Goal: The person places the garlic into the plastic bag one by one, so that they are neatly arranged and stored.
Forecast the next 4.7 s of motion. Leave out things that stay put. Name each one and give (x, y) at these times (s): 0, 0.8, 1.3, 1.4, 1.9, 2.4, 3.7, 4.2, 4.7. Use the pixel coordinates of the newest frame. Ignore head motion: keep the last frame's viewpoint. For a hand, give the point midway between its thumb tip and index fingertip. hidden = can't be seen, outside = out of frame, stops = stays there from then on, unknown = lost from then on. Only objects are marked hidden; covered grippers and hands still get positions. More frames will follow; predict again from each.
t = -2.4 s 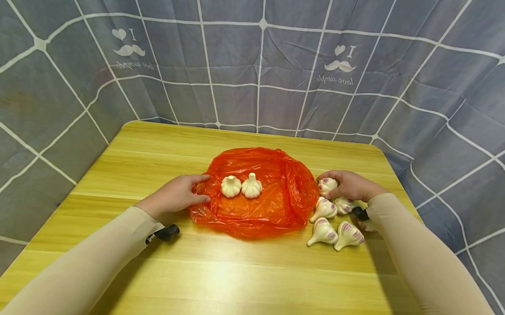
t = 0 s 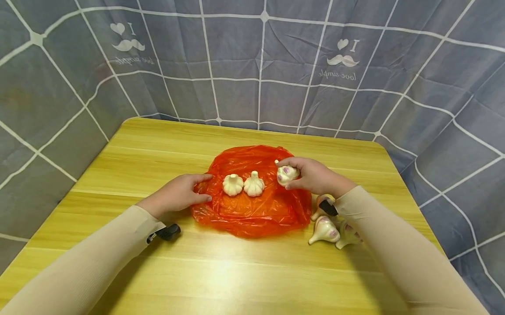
purple-streaked garlic bulb: (286, 175) (279, 175) (266, 181) (265, 185) (276, 183) stops
right hand: (279, 177) (271, 176) (258, 183) (257, 187) (268, 185) (271, 185) (279, 182) (288, 179) (306, 177)

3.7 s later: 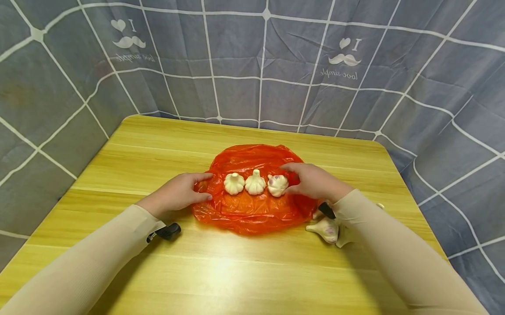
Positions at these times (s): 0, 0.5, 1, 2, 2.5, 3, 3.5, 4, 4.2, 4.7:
right hand: (280, 180) (289, 178) (307, 176) (335, 186) (336, 196) (336, 198) stops

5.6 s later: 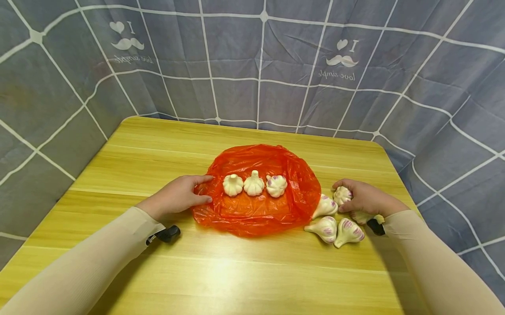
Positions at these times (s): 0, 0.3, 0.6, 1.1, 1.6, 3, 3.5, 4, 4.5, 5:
purple-streaked garlic bulb: (342, 195) (341, 194) (339, 192) (340, 188) (339, 179) (277, 174) (261, 177) (246, 188) (240, 198) (237, 202)
right hand: (333, 201) (331, 198) (330, 196) (331, 192) (329, 182) (265, 177) (251, 180) (236, 192) (229, 201) (227, 204)

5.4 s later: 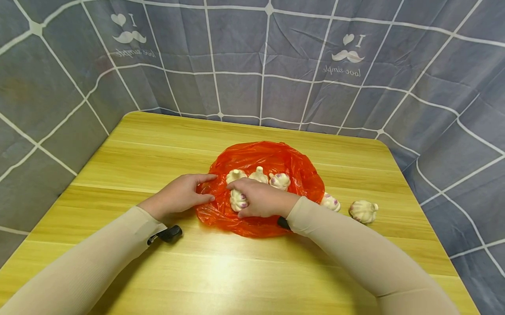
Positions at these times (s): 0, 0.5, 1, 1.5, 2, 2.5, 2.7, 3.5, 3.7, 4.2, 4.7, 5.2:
right hand: (229, 202) (228, 203) (229, 204) (229, 203) (248, 184) (305, 172) (325, 180) (352, 204) (352, 206) (351, 208) stops

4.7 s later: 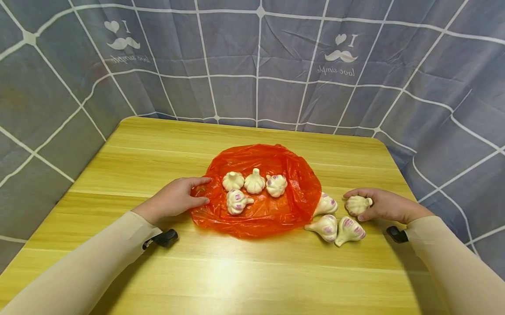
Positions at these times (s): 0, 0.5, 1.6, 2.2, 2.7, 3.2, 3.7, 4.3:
white garlic bulb: (357, 206) (357, 205) (357, 205) (357, 205) (356, 204) (354, 201) (354, 188) (335, 179)
right hand: (349, 210) (349, 210) (349, 210) (349, 210) (349, 210) (346, 205) (345, 191) (328, 181)

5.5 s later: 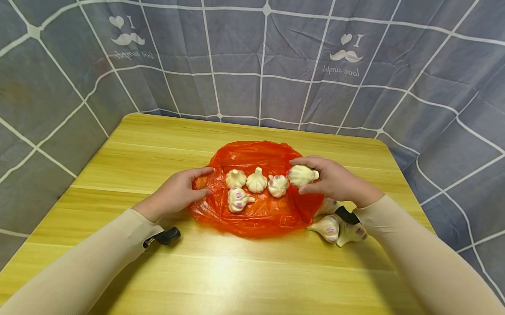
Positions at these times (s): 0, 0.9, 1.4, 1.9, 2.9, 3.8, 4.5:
white garlic bulb: (301, 176) (271, 185) (263, 192) (260, 196) (258, 199) (262, 201) (262, 201)
right hand: (292, 177) (265, 188) (257, 194) (255, 197) (253, 201) (262, 191) (320, 176)

